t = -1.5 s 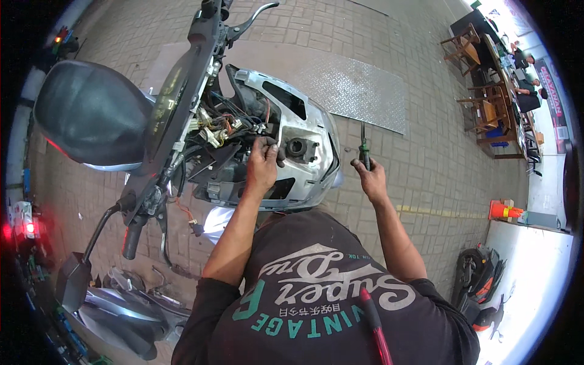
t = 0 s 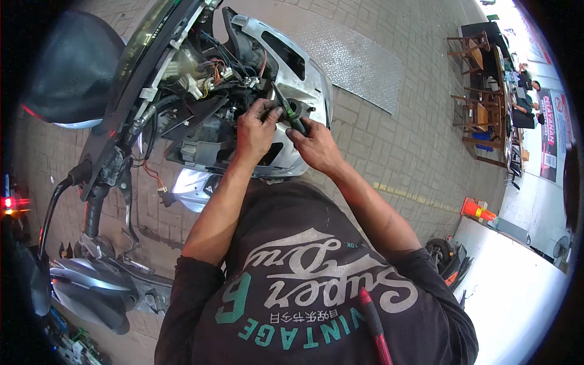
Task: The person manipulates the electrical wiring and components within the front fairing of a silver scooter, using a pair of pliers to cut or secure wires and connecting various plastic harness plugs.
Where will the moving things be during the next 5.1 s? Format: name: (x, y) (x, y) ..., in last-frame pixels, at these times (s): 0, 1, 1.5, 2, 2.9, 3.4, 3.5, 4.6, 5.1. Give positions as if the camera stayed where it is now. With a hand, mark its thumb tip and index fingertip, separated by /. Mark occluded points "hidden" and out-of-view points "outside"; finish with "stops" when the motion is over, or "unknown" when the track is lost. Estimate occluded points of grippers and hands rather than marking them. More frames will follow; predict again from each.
green and black handled cutting pliers: (289, 111) (288, 116) (289, 113) (295, 111) (293, 112) (292, 112) (292, 111) (332, 127) (295, 123)
right hand: (291, 132)/(295, 132) (290, 136)/(296, 138) (294, 133)/(299, 132) (297, 128)/(301, 128) (294, 133)/(296, 131) (294, 133)/(297, 130) (295, 131)/(299, 128) (326, 141)/(328, 141) (293, 142)/(298, 140)

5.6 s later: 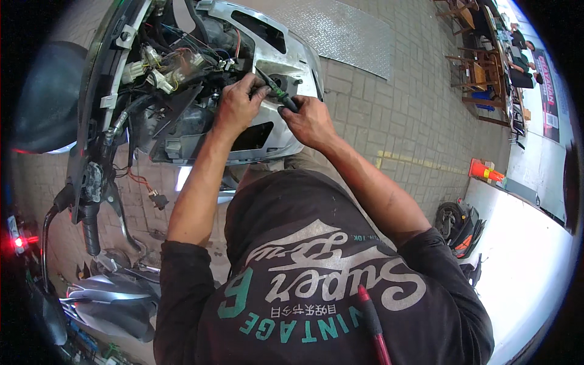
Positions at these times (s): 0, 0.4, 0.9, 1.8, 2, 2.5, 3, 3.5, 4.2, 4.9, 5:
green and black handled cutting pliers: (277, 91) (291, 82) (310, 90) (284, 82) (379, 65) (346, 86) (277, 56) (276, 37) (292, 43) (276, 82) (274, 79)
left hand: (269, 89)/(260, 84) (278, 81)/(269, 74) (270, 83)/(263, 79) (275, 82)/(267, 76) (273, 93)/(256, 84) (251, 85)/(256, 73) (254, 84)/(250, 73) (244, 79)/(246, 71) (256, 74)/(255, 71) (266, 79)/(261, 75) (265, 79)/(261, 76)
right hand: (284, 111)/(291, 110) (286, 100)/(293, 104) (305, 110)/(309, 108) (287, 99)/(291, 105) (367, 65)/(365, 70) (339, 102)/(341, 98) (266, 86)/(276, 77) (264, 72)/(274, 67) (278, 73)/(287, 66) (280, 106)/(287, 103) (282, 105)/(288, 103)

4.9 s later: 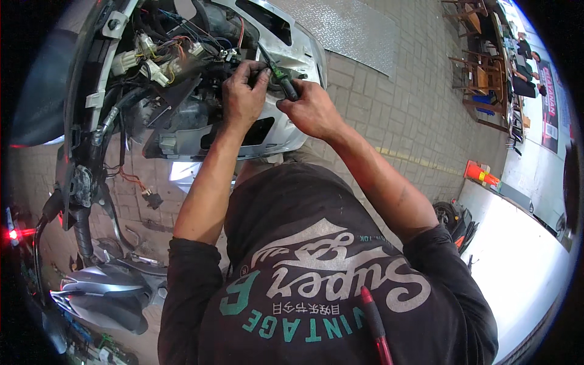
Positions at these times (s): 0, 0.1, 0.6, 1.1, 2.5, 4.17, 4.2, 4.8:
green and black handled cutting pliers: (278, 75) (277, 72) (286, 73) (288, 75) (280, 58) hidden hidden hidden
thin black harness wires: (257, 69) (257, 69) (262, 67) (265, 67) (227, 70) (223, 66) (223, 66) (219, 54)
left hand: (267, 71)/(262, 67) (267, 72)/(262, 68) (273, 72)/(267, 64) (277, 72)/(269, 65) (231, 83)/(228, 78) (236, 156)/(220, 121) (235, 156)/(223, 120) (216, 107)/(200, 87)
right hand: (282, 101)/(289, 98) (283, 101)/(290, 98) (290, 94)/(299, 95) (293, 95)/(297, 92) (272, 71)/(283, 59) (259, 62)/(261, 47) (258, 52)/(263, 33) (220, 50)/(215, 49)

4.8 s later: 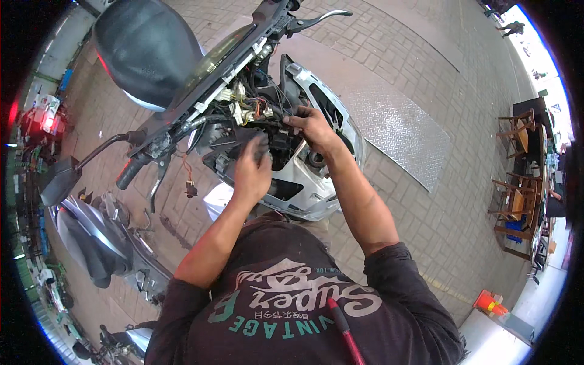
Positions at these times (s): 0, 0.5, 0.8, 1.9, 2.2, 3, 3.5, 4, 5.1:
black electrical tape roll: (316, 159) (316, 159) (316, 159) (314, 152) (333, 126) (328, 103) (330, 96) (329, 84) (328, 87)
thin black harness wires: (284, 121) (301, 125) (314, 113) (286, 128) (307, 118) (304, 104) (307, 101) (305, 98) (308, 87)
left hand: (266, 157)/(262, 138) (303, 135)/(302, 123) (308, 108)/(311, 104) (279, 132)/(260, 114) (309, 131)/(305, 121) (318, 118)/(304, 109) (320, 111)/(312, 106) (318, 109)/(307, 99) (320, 93)/(311, 87)
right hand: (286, 118)/(284, 116) (308, 117)/(305, 113) (322, 114)/(324, 104) (321, 160)/(314, 151) (349, 134)/(340, 126) (345, 117)/(337, 102) (346, 112)/(339, 98) (344, 100)/(338, 86) (344, 104)/(337, 89)

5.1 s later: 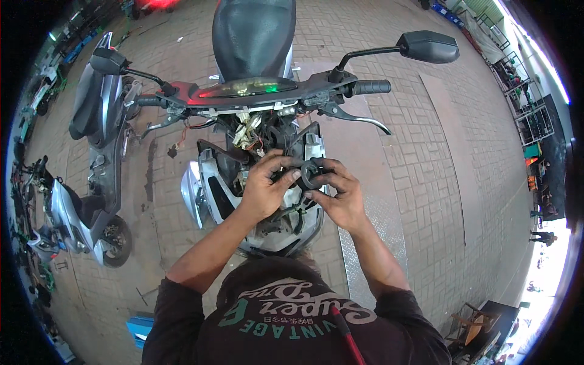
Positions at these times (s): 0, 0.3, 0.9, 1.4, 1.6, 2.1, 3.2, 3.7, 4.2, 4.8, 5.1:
black electrical tape roll: (310, 173) (308, 173) (313, 173) (308, 177) (318, 171) (293, 184) (290, 178) (290, 178) (289, 180) (284, 171) (273, 159)
thin black harness wires: (288, 162) (286, 163) (290, 164) (289, 166) (290, 169) (269, 183) (271, 181) (270, 181) (267, 181) (266, 176) (263, 174)
left hand: (297, 173)/(296, 164) (292, 171)/(288, 163) (298, 173)/(296, 159) (291, 172)/(286, 167) (289, 178)/(287, 171) (266, 197)/(246, 171) (271, 196)/(264, 179) (269, 195)/(260, 178) (267, 189)/(266, 182) (261, 180)/(260, 179) (260, 182)/(258, 177)
right hand: (308, 195)/(315, 181) (307, 194)/(312, 180) (312, 190)/(317, 180) (308, 195)/(313, 184) (314, 183)/(324, 174) (283, 187)/(288, 187) (280, 187)/(291, 182) (280, 187)/(288, 183) (276, 188)/(284, 188) (271, 177)/(276, 165) (262, 163)/(260, 159)

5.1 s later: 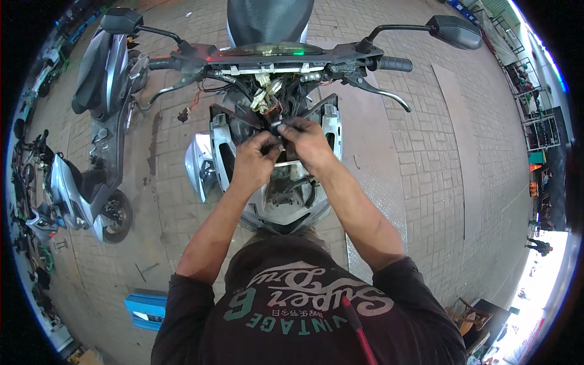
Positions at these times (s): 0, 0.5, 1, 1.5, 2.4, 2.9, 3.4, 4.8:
black electrical tape roll: (292, 127) (301, 143) (284, 130) (298, 136) (285, 114) (299, 130) (287, 109) (295, 95)
thin black harness wires: (280, 141) (274, 141) (271, 138) (271, 134) (273, 131) (284, 128) (275, 121) (284, 116)
left hand: (277, 150)/(276, 145) (269, 140)/(271, 139) (272, 144)/(267, 139) (260, 140)/(259, 124) (268, 136)/(262, 127) (280, 136)/(277, 129) (268, 131)/(268, 120) (281, 120)/(272, 103)
right hand: (280, 130)/(278, 127) (284, 147)/(289, 142) (277, 133)/(280, 124) (279, 138)/(286, 137) (304, 107)/(287, 110) (292, 134)/(293, 124) (278, 108)/(273, 105) (317, 91)/(297, 90)

